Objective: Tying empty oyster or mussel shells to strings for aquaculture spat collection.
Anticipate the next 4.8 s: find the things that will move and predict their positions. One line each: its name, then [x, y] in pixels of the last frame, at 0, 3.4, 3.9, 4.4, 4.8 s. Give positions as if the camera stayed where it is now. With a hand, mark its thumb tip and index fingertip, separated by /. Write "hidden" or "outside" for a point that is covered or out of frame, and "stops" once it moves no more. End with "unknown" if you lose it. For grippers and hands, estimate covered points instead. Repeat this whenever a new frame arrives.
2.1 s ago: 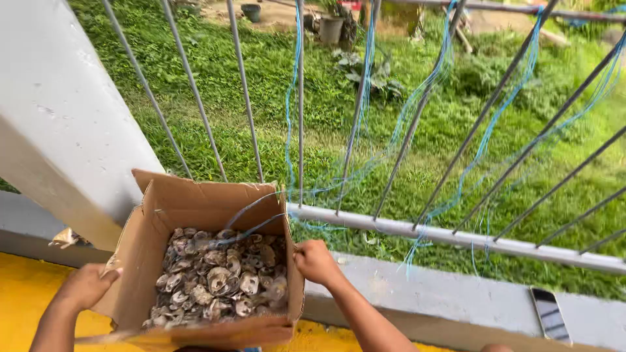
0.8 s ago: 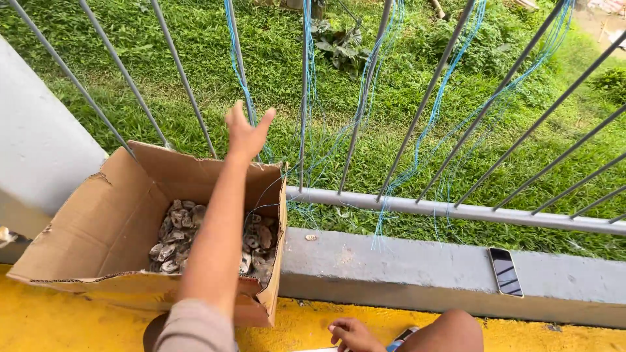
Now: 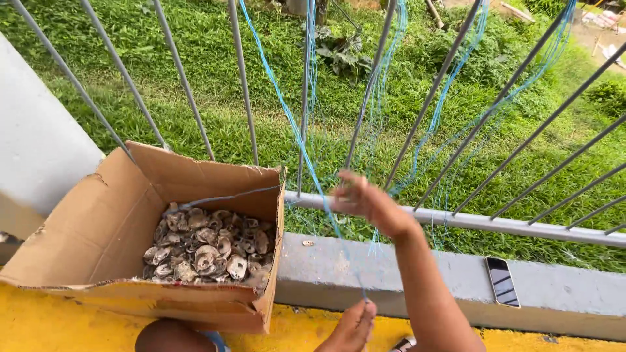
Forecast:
bundle of blue strings: [301, 147] [247, 106] stops
handful of oyster shells: hidden hidden [209, 206] [227, 222] [222, 222]
left hand: [373, 308]/[370, 320] [212, 240]/[215, 220] [211, 215]/[215, 192] [232, 236]/[230, 206] [228, 234]/[224, 206]

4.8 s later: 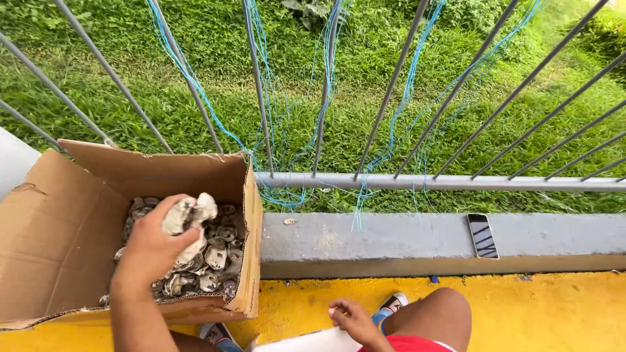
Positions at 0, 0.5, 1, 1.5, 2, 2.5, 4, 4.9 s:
handful of oyster shells: [190, 219] [177, 224] [163, 232] [174, 209] [194, 200] [326, 242] [331, 239] [333, 254]
left hand: [198, 231]/[189, 201] [183, 229]/[175, 202] [166, 232]/[171, 214] [177, 208]/[184, 198] [198, 205]/[205, 180] [329, 242]/[326, 228] [301, 251]/[296, 238] [312, 279]/[315, 272]
right hand: [330, 312]/[329, 307] [300, 324]/[306, 310] [307, 297]/[311, 290] [322, 310]/[322, 309] [280, 235]/[275, 218] [332, 235]/[332, 231] [326, 254]/[335, 249] [411, 168]/[407, 166]

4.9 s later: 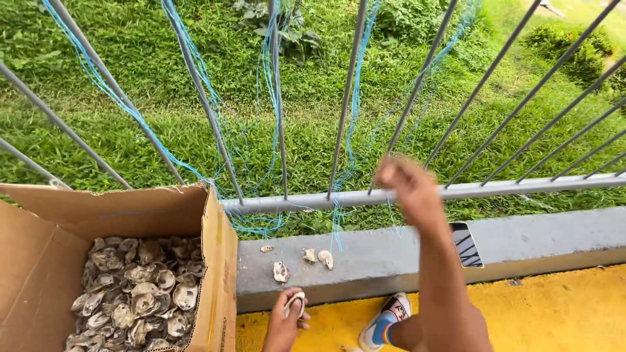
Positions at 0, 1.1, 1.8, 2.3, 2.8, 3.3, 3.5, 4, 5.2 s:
white oyster shell: [295, 304] [352, 256] [337, 258] [325, 251] [321, 258] [334, 271] [349, 270] [349, 267] [426, 37]
single blue string: [416, 127] hidden hidden [413, 229] [380, 246] [378, 247] [389, 232] [380, 224] [455, 207]
left hand: [299, 301]/[301, 292] [349, 254]/[351, 243] [337, 253]/[339, 245] [324, 245]/[326, 237] [316, 254]/[334, 239] [329, 265]/[346, 252] [352, 266]/[359, 261] [353, 266]/[355, 260] [419, 42]/[430, 23]

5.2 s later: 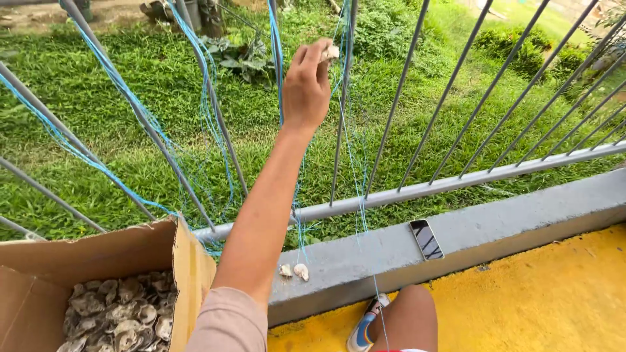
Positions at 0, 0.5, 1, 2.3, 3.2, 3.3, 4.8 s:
white oyster shell: [330, 54] [333, 45] [332, 51] [331, 81] [323, 88] [328, 84] [327, 82]
single blue string: [360, 196] [355, 201] [403, 148] [412, 150] [414, 160] [422, 136] [372, 103]
left hand: [325, 59]/[329, 42] [331, 46]/[334, 35] [331, 52]/[338, 39] [331, 87]/[332, 70] [324, 87]/[329, 78] [330, 85]/[335, 76] [324, 88]/[323, 73]

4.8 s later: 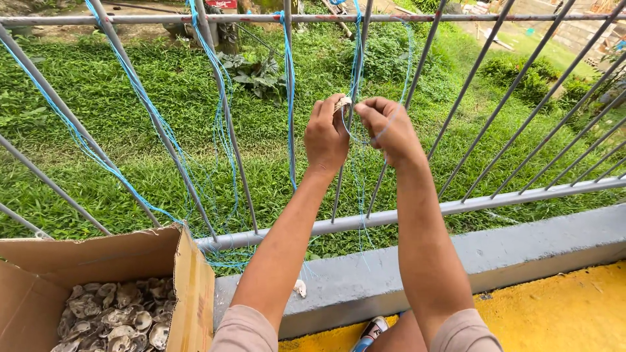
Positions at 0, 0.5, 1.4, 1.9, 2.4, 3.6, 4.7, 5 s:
white oyster shell: [343, 104] [345, 71] [335, 49] [329, 50] [336, 55] [350, 71] stops
single blue string: [386, 125] [382, 117] [351, 164] [345, 92] [365, 41] [352, 146] [347, 158] [351, 173]
left hand: [341, 109]/[341, 95] [341, 76]/[340, 62] [335, 49]/[337, 40] [327, 50]/[331, 43] [332, 54]/[335, 45] [350, 107]/[360, 105] [351, 129]/[356, 131] [343, 130]/[349, 133]
right hand: [358, 108]/[357, 110] [352, 119]/[354, 111] [360, 280]/[361, 263] [340, 71]/[333, 70] [387, 29]/[382, 37] [356, 149]/[352, 153] [351, 163]/[344, 164] [361, 200]/[356, 199]

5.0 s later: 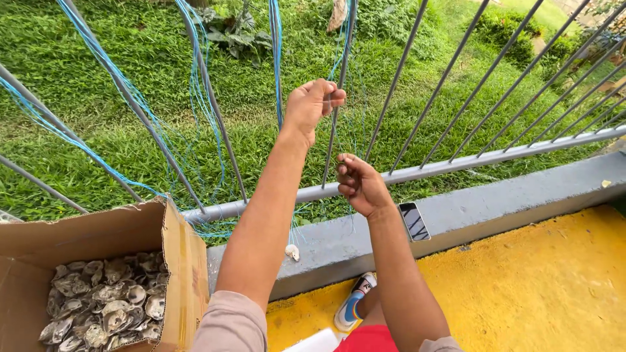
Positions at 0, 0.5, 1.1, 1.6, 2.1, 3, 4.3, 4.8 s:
small oyster shell: [273, 244] [273, 244] [273, 244] [273, 244] [267, 242] [241, 248] [240, 250] [199, 242]
single blue string: [337, 132] [338, 145] [327, 188] [353, 213] [385, 245] [337, 231] stops
left hand: [329, 85]/[335, 88] [336, 85]/[342, 89] [310, 234]/[317, 234] [261, 253]/[262, 247] [264, 258]/[269, 242] [264, 250]/[272, 242] [272, 247]/[281, 243] [258, 253]/[277, 241]
right hand: [348, 159]/[344, 158] [333, 173]/[332, 178] [328, 179]/[322, 180] [353, 233]/[348, 238] [420, 307]/[414, 297] [323, 269]/[323, 269] [330, 264]/[326, 265] [326, 263]/[322, 262]

